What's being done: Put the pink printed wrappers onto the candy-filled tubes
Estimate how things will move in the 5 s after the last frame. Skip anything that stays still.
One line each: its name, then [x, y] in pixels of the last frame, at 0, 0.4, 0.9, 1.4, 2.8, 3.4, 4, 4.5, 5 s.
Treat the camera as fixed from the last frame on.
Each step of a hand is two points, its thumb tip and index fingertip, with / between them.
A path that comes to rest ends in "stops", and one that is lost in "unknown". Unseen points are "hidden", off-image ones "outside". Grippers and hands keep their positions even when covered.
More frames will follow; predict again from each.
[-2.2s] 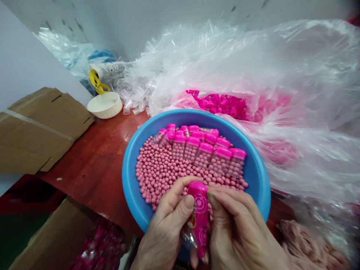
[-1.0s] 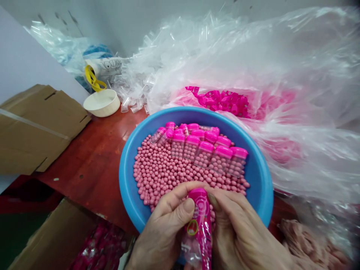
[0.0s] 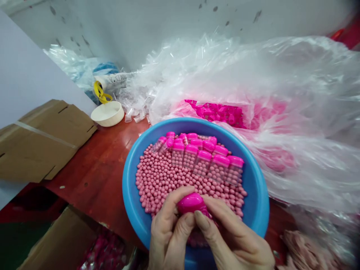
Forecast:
candy tube in pink printed wrapper: [193, 210] [199, 218] [197, 218] [198, 219] [195, 220] [196, 222] [205, 222] [205, 223] [219, 227]
left hand: [192, 208]/[190, 192] [199, 214]/[201, 202] [190, 203]/[188, 194] [191, 202]/[189, 194] [200, 213]/[195, 204] [198, 219]/[200, 214] [209, 225]/[193, 198] [209, 229]/[209, 213] [228, 238]/[207, 202]
right hand: [197, 218]/[204, 200] [210, 214]/[203, 205] [209, 212]/[206, 216] [207, 208]/[204, 206] [204, 229]/[200, 212] [206, 229]/[195, 215] [212, 227]/[213, 210] [215, 224]/[208, 201] [226, 219]/[225, 204]

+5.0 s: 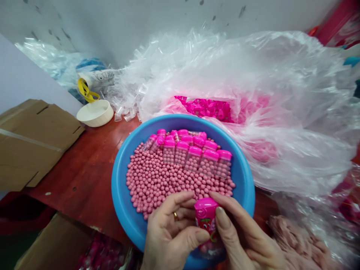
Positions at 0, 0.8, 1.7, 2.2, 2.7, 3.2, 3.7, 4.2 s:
candy tube in pink printed wrapper: [207, 221] [201, 223] [210, 241] [205, 227] [198, 221] [207, 221] [201, 218] [201, 221]
left hand: [214, 230]/[195, 197] [187, 210]/[195, 204] [193, 222]/[199, 222] [210, 227]/[203, 200] [205, 224]/[213, 217] [205, 227]/[214, 218] [194, 221]/[200, 211] [199, 218]/[205, 210]
right hand: [214, 211]/[213, 198] [205, 211]/[207, 205] [206, 211]/[205, 211] [211, 211]/[213, 208] [213, 218]/[208, 208] [221, 215]/[215, 225] [196, 228]/[204, 198] [206, 214]/[206, 201]

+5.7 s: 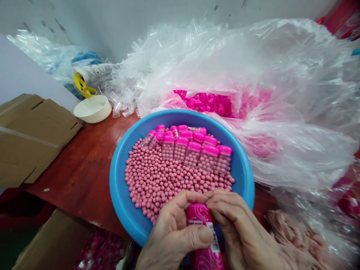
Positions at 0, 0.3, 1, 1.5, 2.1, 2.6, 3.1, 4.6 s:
candy tube in pink printed wrapper: [204, 234] [203, 235] [200, 219] [215, 234] [215, 239] [209, 231] [215, 232] [211, 233]
left hand: [216, 235]/[208, 203] [217, 238]/[210, 206] [206, 213]/[194, 198] [191, 225]/[211, 226] [192, 234]/[209, 246] [187, 218]/[199, 234] [172, 206]/[180, 208] [215, 245]/[223, 231]
right hand: [215, 212]/[207, 213] [213, 213]/[213, 225] [206, 241]/[205, 210] [225, 251]/[222, 226] [226, 255]/[216, 235] [221, 246]/[214, 224] [224, 247]/[220, 230] [217, 235]/[213, 224]

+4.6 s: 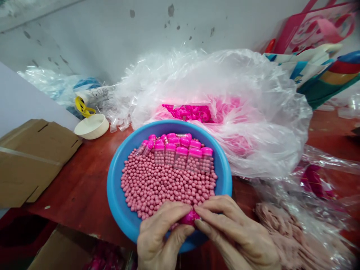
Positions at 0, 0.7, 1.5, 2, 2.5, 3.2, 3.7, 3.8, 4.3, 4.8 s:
candy tube in pink printed wrapper: [190, 218] [195, 223] [188, 220] [187, 228] [187, 211] [192, 206] [180, 202] [180, 204] [186, 202] [187, 214]
left hand: [194, 228]/[195, 212] [193, 231]/[191, 212] [183, 217]/[187, 206] [183, 212]/[190, 209] [177, 209]/[179, 197] [172, 200]/[176, 199] [172, 202]/[181, 205] [173, 203]/[181, 206] [176, 207]/[173, 194] [186, 218]/[191, 206]
right hand: [199, 223]/[191, 211] [206, 210]/[208, 227] [206, 209]/[186, 212] [199, 200]/[190, 214] [191, 219]/[183, 204] [192, 211]/[193, 195] [186, 212]/[186, 183] [187, 213]/[187, 186] [196, 208]/[196, 195] [192, 220]/[185, 209]

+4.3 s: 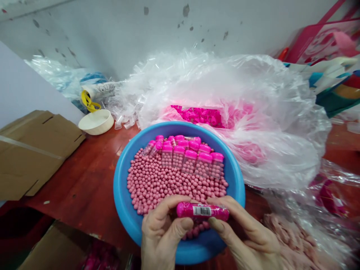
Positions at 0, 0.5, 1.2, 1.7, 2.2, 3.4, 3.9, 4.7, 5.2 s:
candy tube in pink printed wrapper: [202, 211] [204, 224] [200, 218] [192, 198] [186, 197] [183, 195] [186, 198] [168, 231] [173, 232]
left hand: [192, 215]/[189, 201] [203, 229]/[211, 217] [197, 218]/[202, 199] [189, 214]/[186, 200] [186, 219]/[183, 205] [185, 213]/[186, 210] [180, 209]/[172, 196] [173, 198]/[169, 194] [168, 198]/[166, 200]
right hand: [213, 218]/[213, 204] [207, 230]/[201, 218] [209, 218]/[197, 205] [202, 221]/[193, 208] [202, 214]/[195, 210] [198, 213]/[190, 218] [190, 203]/[186, 197] [177, 259]/[167, 248] [184, 259]/[186, 269]

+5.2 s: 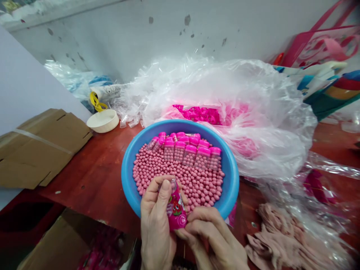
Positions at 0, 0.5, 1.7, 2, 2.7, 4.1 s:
candy tube in pink printed wrapper: [175, 205] [183, 201] [189, 185] [186, 185] [187, 183] [185, 185]
left hand: [170, 179]/[169, 181] [170, 180]/[170, 181] [177, 186]/[174, 185] [173, 187]/[171, 183] [179, 185]/[180, 184] [180, 185]/[172, 181]
right hand: [184, 226]/[186, 235] [184, 216]/[186, 196] [190, 186]/[184, 179] [187, 182]/[181, 170] [193, 184]/[192, 165] [203, 185]/[196, 191]

